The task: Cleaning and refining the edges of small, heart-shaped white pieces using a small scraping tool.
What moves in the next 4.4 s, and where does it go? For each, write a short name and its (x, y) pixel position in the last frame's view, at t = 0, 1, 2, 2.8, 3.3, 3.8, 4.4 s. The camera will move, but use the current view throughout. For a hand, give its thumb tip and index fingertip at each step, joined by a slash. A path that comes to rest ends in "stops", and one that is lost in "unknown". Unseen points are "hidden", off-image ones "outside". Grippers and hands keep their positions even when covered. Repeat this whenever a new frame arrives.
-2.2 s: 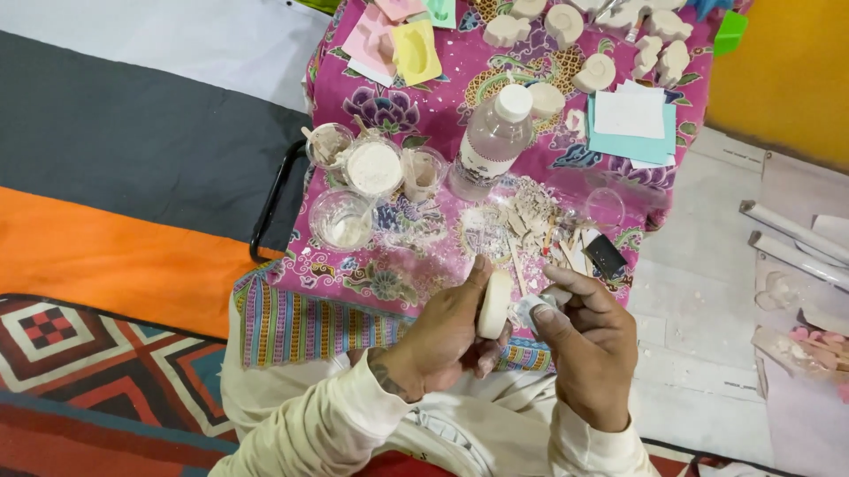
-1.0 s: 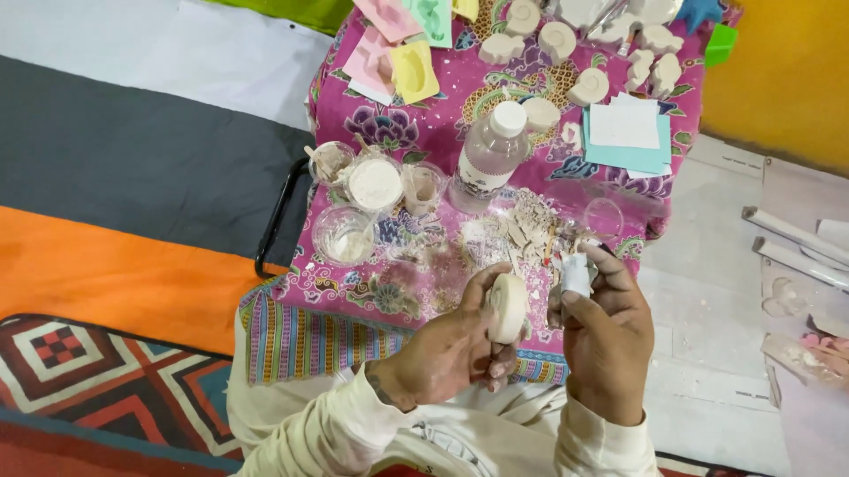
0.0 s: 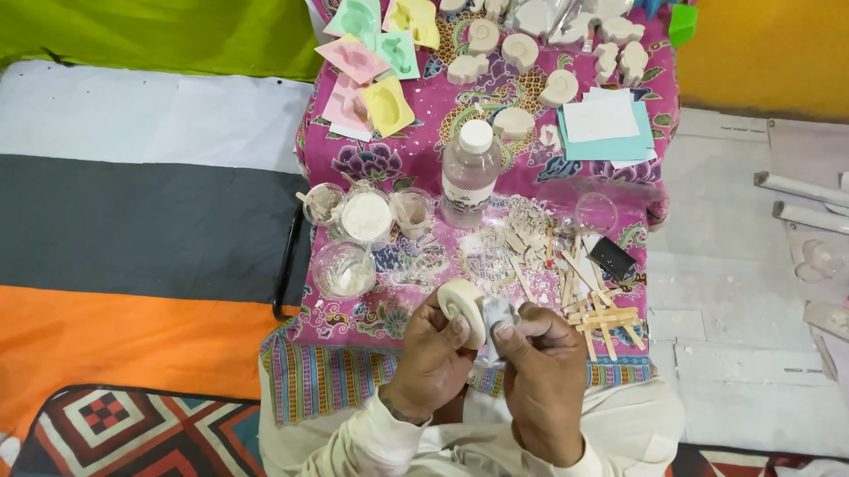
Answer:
white spiral shell plaster piece: (464, 313) (479, 334) (471, 311) (469, 312) (471, 316) (456, 304) (454, 307)
small gray sandpaper piece: (497, 322) (552, 270) (484, 316) (482, 319) (525, 259) (525, 287) (490, 305)
left hand: (462, 325)/(470, 295) (465, 341)/(481, 311) (456, 291)/(475, 316) (455, 294)/(476, 309) (452, 307)/(486, 301) (447, 288)/(474, 273) (455, 287)/(476, 279)
right hand: (502, 334)/(514, 340) (560, 283)/(567, 289) (488, 328)/(508, 347) (481, 334)/(498, 351) (528, 271)/(541, 244) (529, 290)/(533, 277) (490, 308)/(493, 309)

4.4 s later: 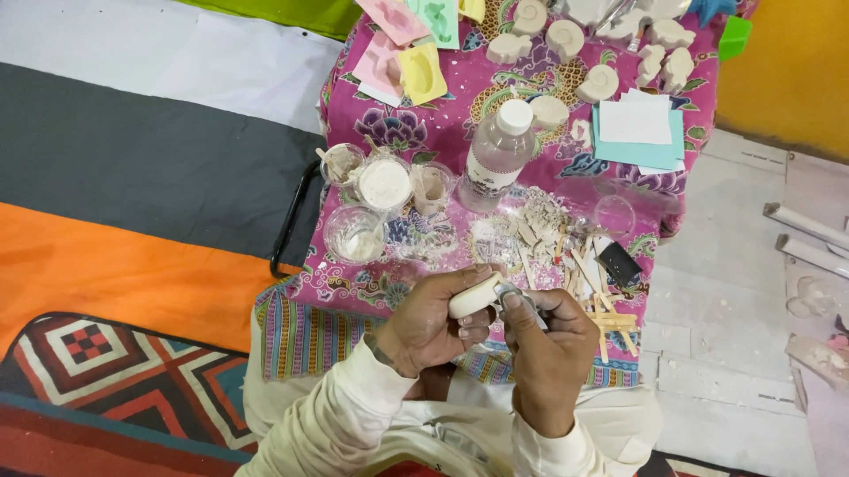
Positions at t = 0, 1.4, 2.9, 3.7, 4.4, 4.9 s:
small gray sandpaper piece: (513, 298) (476, 323) (488, 311) (537, 290) (514, 307) (516, 306)
left hand: (480, 275)/(501, 271) (479, 277)/(495, 267) (469, 271)/(479, 258) (484, 282)/(496, 275) stops
right hand: (513, 302)/(516, 302) (475, 334)/(475, 327) (483, 315)/(488, 307) (524, 282)/(533, 291) (509, 311)/(515, 308) (511, 309)/(521, 309)

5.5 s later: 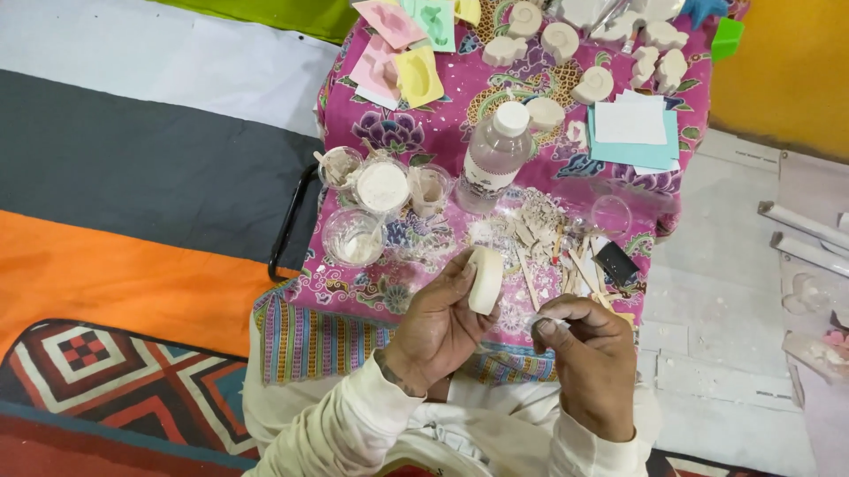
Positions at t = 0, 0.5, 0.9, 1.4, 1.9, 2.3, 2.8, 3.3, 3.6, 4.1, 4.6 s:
white spiral shell plaster piece: (484, 280) (492, 284) (494, 288) (493, 293) (473, 307) (467, 305) (476, 304) (472, 307) (464, 297) (474, 298) (472, 300)
small gray sandpaper piece: (544, 322) (504, 300) (509, 312) (566, 245) (510, 292) (503, 300) (509, 313) (495, 310) (485, 296) (462, 314) (582, 272)
left hand: (467, 276)/(478, 246) (473, 277)/(492, 257) (477, 281)/(495, 261) (475, 277)/(489, 268) (475, 270)/(481, 291) (472, 263)/(479, 297) (461, 263)/(512, 272) (448, 272)/(502, 272) (439, 270)/(482, 269) (452, 280)/(488, 278) (451, 262)/(498, 276)
right hand: (541, 330)/(546, 314) (509, 310)/(517, 310) (508, 320)/(510, 317) (568, 249)/(576, 263) (515, 291)/(515, 283) (510, 301)/(510, 299) (519, 306)/(524, 302) (502, 311)/(539, 295) (459, 350)/(484, 295) (470, 339)/(463, 314) (593, 283)/(588, 269)

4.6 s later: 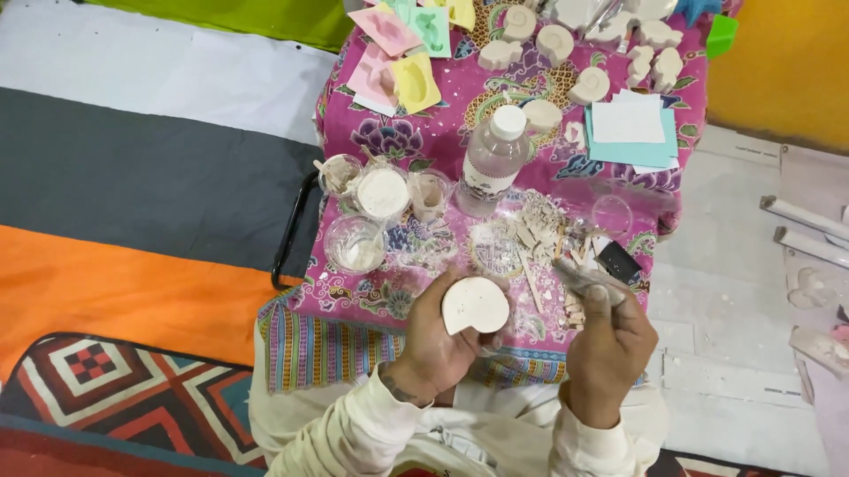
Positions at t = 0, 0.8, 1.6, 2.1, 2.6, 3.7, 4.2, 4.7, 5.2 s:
white spiral shell plaster piece: (475, 306) (480, 312) (491, 328) (494, 339) (497, 350) (496, 318) (506, 261) (533, 250) (542, 268)
small gray sandpaper piece: (584, 278) (536, 323) (533, 345) (539, 347) (544, 355) (562, 283) (578, 278) (572, 260) (567, 289)
left hand: (455, 269)/(501, 282) (458, 280)/(498, 290) (466, 295)/(494, 295) (478, 300)/(521, 317) (484, 307)/(514, 318) (505, 273)/(524, 299) (504, 296)/(504, 218) (549, 299)/(522, 211) (547, 308)/(533, 240)
right hand: (595, 289)/(589, 275) (543, 323)/(539, 320) (541, 368)/(532, 354) (550, 367)/(543, 355) (551, 380)/(546, 372) (574, 281)/(564, 285) (593, 284)/(590, 267) (580, 279)/(594, 265) (558, 315)/(570, 300)

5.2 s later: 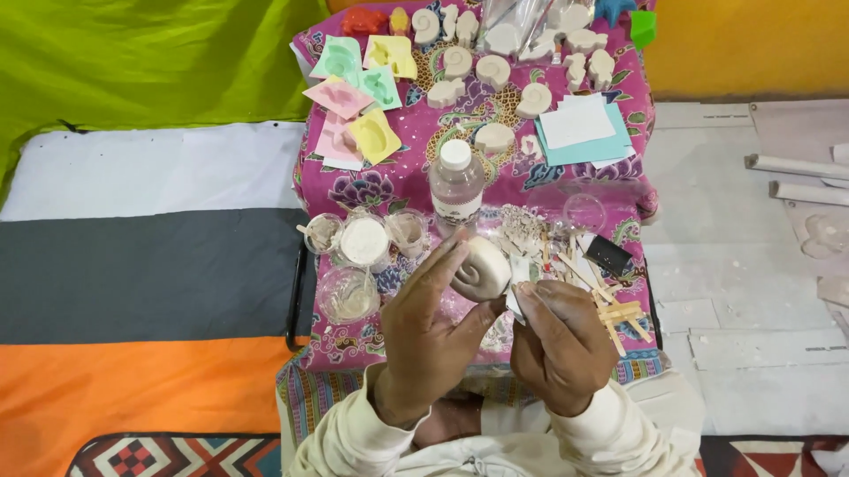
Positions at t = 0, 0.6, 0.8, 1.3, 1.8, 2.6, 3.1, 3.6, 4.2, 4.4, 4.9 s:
white spiral shell plaster piece: (482, 269) (496, 283) (488, 278) (488, 291) (465, 292) (469, 300) (477, 302) (470, 307) (480, 311) (493, 303) (484, 306)
small gray sandpaper piece: (519, 284) (513, 260) (517, 278) (515, 276) (548, 242) (524, 289) (507, 306) (496, 315) (503, 325) (481, 339) (547, 293)
left hand: (500, 305)/(463, 245) (508, 314)/(481, 268) (503, 305)/(471, 264) (503, 326)/(477, 273) (456, 313)/(470, 258) (483, 311)/(459, 293) (490, 309)/(476, 295) (487, 312)/(474, 297) (490, 317)/(484, 287) (484, 320)/(486, 287) (498, 320)/(470, 305)
right hand: (520, 309)/(520, 293) (517, 301)/(522, 274) (516, 322)/(515, 299) (525, 324)/(518, 303) (576, 235)/(566, 230) (528, 302)/(541, 287) (499, 327)/(501, 300) (506, 342)/(484, 315) (501, 336)/(492, 328) (486, 356)/(475, 344) (540, 303)/(535, 286)

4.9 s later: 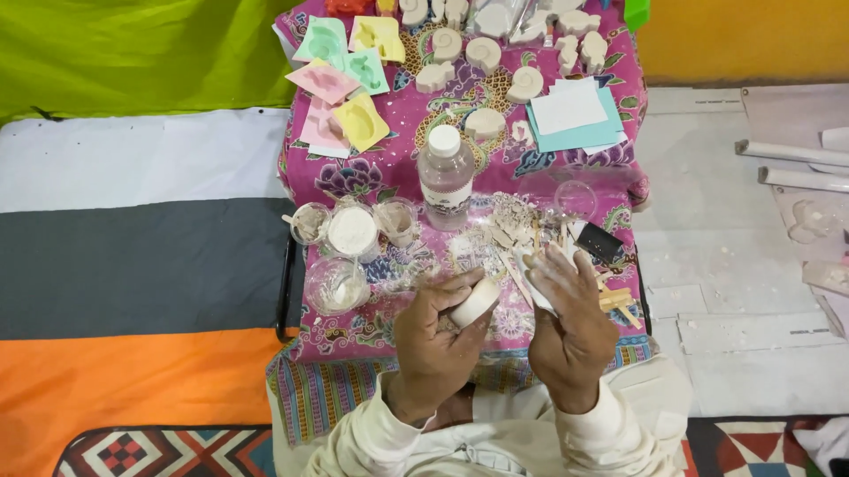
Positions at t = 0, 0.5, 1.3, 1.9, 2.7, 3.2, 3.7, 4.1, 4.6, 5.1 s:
white spiral shell plaster piece: (475, 302) (471, 304) (474, 299) (484, 293) (494, 321) (502, 316) (497, 316) (502, 308) (483, 305) (474, 300)
small gray sandpaper piece: (540, 288) (538, 320) (466, 344) (550, 279) (491, 292) (548, 291) (508, 307) (487, 319) (561, 269) (554, 281)
left hand: (490, 315)/(461, 301) (486, 306)/(475, 278) (485, 321)/(474, 277) (449, 286)/(466, 256) (489, 335)/(490, 281) (492, 340)/(494, 278) (490, 338)/(494, 280) (481, 326)/(491, 279) (452, 308)/(472, 261) (458, 314)/(456, 257)
right hand: (533, 297)/(527, 281) (538, 328)/(530, 304) (477, 372)/(459, 346) (553, 289)/(574, 278) (508, 316)/(505, 293) (543, 297)/(547, 278) (521, 330)/(505, 309) (517, 352)/(492, 327) (555, 279)/(549, 253) (552, 309)/(574, 263)

